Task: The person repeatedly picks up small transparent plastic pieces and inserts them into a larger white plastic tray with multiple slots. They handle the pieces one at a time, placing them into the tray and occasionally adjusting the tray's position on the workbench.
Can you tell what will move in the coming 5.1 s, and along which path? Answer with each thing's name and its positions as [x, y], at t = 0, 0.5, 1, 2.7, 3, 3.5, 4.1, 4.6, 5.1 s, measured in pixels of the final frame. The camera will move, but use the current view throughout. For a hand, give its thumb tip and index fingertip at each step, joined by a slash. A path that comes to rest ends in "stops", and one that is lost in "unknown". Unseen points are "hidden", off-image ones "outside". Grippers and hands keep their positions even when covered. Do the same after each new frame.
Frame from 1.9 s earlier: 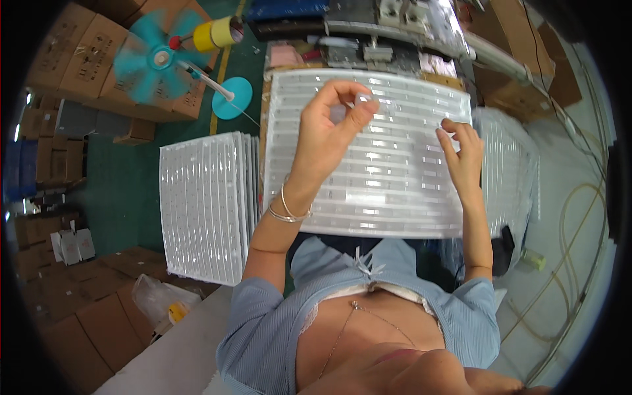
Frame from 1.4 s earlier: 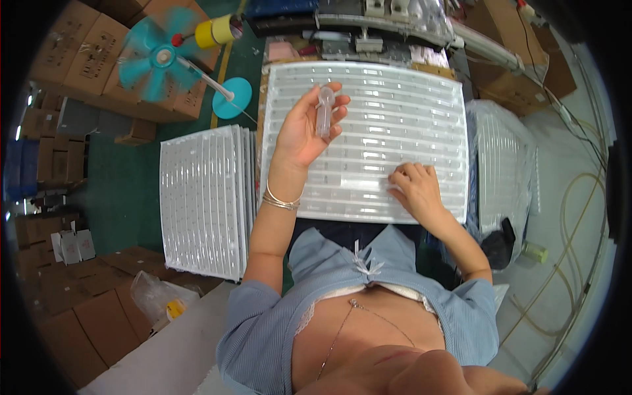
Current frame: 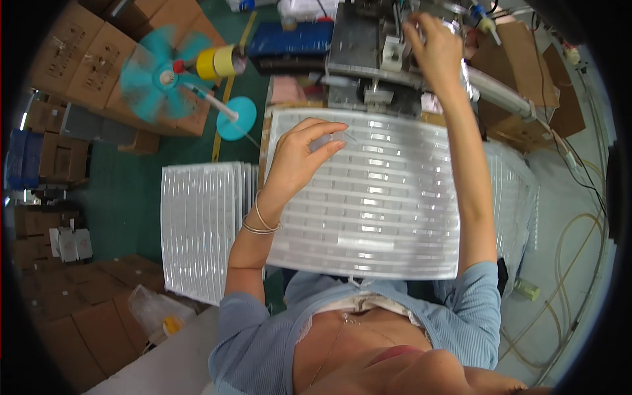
small clear plastic tube: [331, 140] [351, 237] hidden hidden hidden hidden hidden hidden hidden
small clear plastic tube: [412, 25] hidden hidden [410, 14] [353, 85] [327, 191] [398, 246] [382, 246] [382, 246]
small clear plastic tube: hidden [403, 244] [458, 206] [462, 56] [414, 22] hidden hidden [358, 27] [397, 12]
small clear plastic tube: hidden hidden hidden hidden hidden hidden [449, 228] [477, 166] [459, 71]
left hand: [343, 147]/[343, 128] [343, 248]/[349, 245] [373, 251]/[379, 238] [422, 38]/[418, 18] [379, 100]/[376, 82] [331, 183]/[338, 177] [391, 253]/[401, 245] [371, 192]/[386, 183] [417, 45]/[406, 27]
right hand: [405, 26]/[411, 18] [404, 244]/[404, 231] [457, 207]/[462, 205] [459, 62]/[466, 57] [408, 25]/[417, 22] [463, 155]/[472, 144] [445, 228]/[453, 223] [484, 169]/[485, 157] [452, 75]/[460, 68]

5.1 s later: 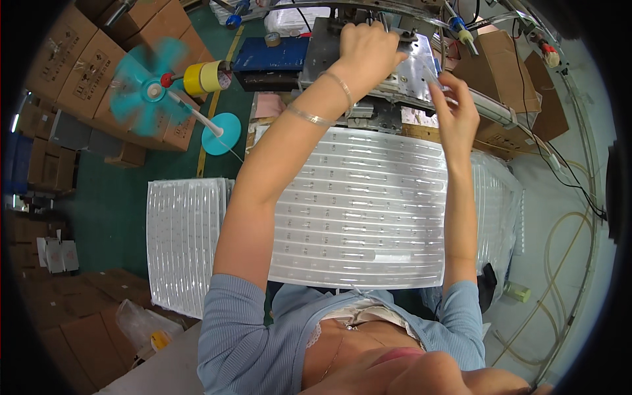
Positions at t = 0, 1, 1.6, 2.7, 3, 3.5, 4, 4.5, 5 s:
small clear plastic tube: [377, 28] [364, 200] [334, 183] hidden hidden hidden hidden hidden hidden
small clear plastic tube: [434, 83] hidden [372, 49] [356, 140] [366, 206] [400, 254] hidden hidden hidden
small clear plastic tube: hidden hidden [422, 252] [394, 41] stops
small clear plastic tube: hidden hidden hidden hidden hidden [434, 251] [456, 237] [476, 211] [470, 229]
left hand: [396, 59]/[385, 42] [359, 196]/[358, 191] [342, 162]/[355, 155] [363, 144]/[369, 126] [376, 218]/[381, 199] [383, 261]/[393, 256] [400, 263]/[409, 259] [423, 275]/[430, 269] [403, 252]/[411, 240]
right hand: [430, 87]/[437, 80] [447, 229]/[452, 223] [421, 258]/[421, 252] [388, 44]/[395, 37] [408, 57]/[420, 46] [435, 259]/[435, 249] [455, 244]/[460, 239] [482, 217]/[481, 209] [475, 235]/[474, 227]

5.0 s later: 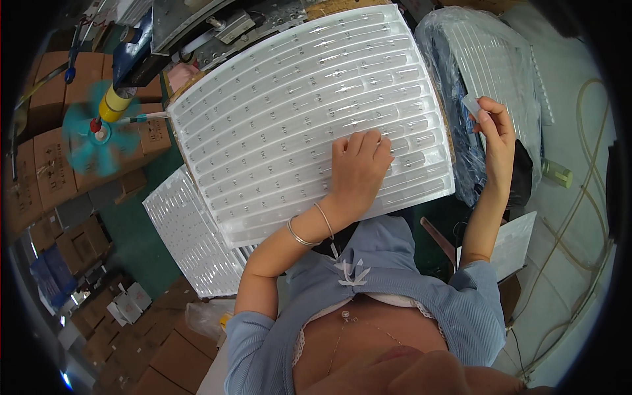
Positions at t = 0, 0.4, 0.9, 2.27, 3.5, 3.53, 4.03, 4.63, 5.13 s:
small clear plastic tube: outside outside outside outside outside outside [115, 77] [234, 228] [240, 224]
small clear plastic tube: [473, 106] [475, 109] [463, 113] [440, 123] [417, 7] outside outside hidden hidden
small clear plastic tube: [385, 148] [419, 149] [443, 185] [432, 228] hidden hidden hidden hidden hidden
left hand: [387, 160]/[389, 143] [406, 164]/[407, 142] [428, 210]/[431, 155] [419, 257]/[406, 250] [253, 35]/[232, 13] [235, 11]/outside [118, 78]/[111, 74] [225, 234]/[225, 225] [245, 228]/[243, 222]
right hand: [482, 113]/[478, 101] [483, 117]/[480, 106] [472, 116]/[469, 105] [448, 124]/[446, 112] [444, 28]/[450, 20] [431, 14]/[437, 6] outside outside [389, 93]/[394, 74]

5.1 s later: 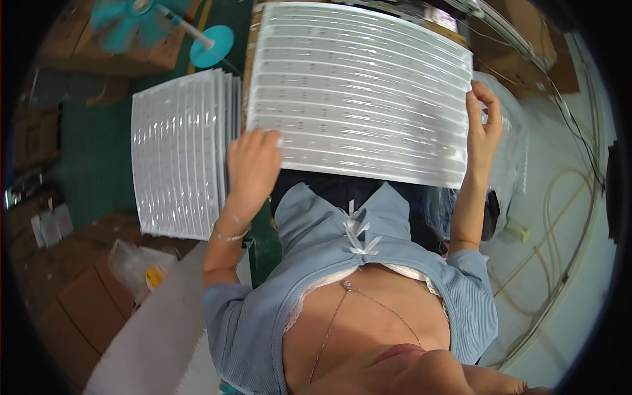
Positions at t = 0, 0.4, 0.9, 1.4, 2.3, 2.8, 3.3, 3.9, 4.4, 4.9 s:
small clear plastic tube: hidden hidden hidden hidden outside outside outside [220, 85] [300, 35] hidden
small clear plastic tube: hidden hidden hidden [302, 146] [333, 76] hidden outside outside hidden hidden
small clear plastic tube: hidden hidden hidden hidden hidden hidden hidden [312, 141] [395, 73] [460, 22]
left hand: [275, 149]/[276, 143] [268, 144]/[266, 134] [271, 132]/[269, 124] [261, 134]/[269, 109] [320, 96]/[321, 79] outside [323, 0]/outside [230, 82]/[234, 69] [303, 46]/[308, 39] outside
right hand: [471, 96]/[474, 89] [469, 107]/[472, 98] [469, 104]/[470, 97] [309, 149]/[306, 136] [347, 95]/[339, 75] outside outside [318, 147]/[315, 132] [387, 87]/[399, 82] [456, 35]/[459, 31]

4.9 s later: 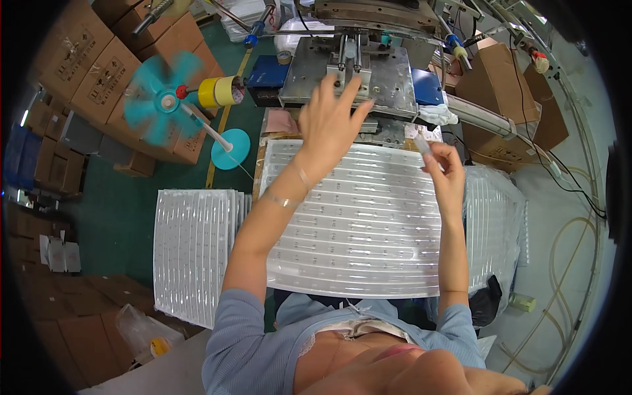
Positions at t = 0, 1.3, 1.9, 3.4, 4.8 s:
small clear plastic tube: [351, 51] [234, 214] [310, 177] hidden hidden
small clear plastic tube: [424, 147] hidden [363, 61] hidden hidden
small clear plastic tube: hidden [318, 268] [410, 191] hidden [365, 63]
left hand: [369, 104]/[357, 83] [232, 184]/[245, 170] [320, 170]/[322, 158] [264, 263]/[269, 252] [314, 280]/[321, 263]
right hand: [425, 156]/[429, 150] [321, 274]/[321, 264] [407, 198]/[417, 197] [366, 234]/[368, 222] [429, 211]/[435, 207]

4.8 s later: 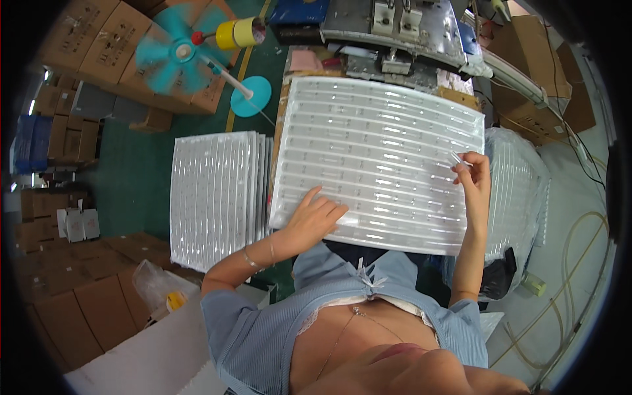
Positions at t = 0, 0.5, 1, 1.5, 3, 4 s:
small clear plastic tube: [399, 4] outside [300, 106] [341, 217] hidden hidden
small clear plastic tube: [458, 160] [497, 72] [436, 2] hidden outside [347, 219]
left hand: [337, 226]/[345, 208] [444, 19]/outside [303, 104]/[304, 97] [336, 224]/[343, 217] [435, 18]/outside [340, 227]/[348, 217]
right hand: [462, 164]/[467, 161] [498, 82]/[501, 78] outside [396, 199]/[400, 185] [469, 54]/[475, 48] [404, 217]/[407, 204]

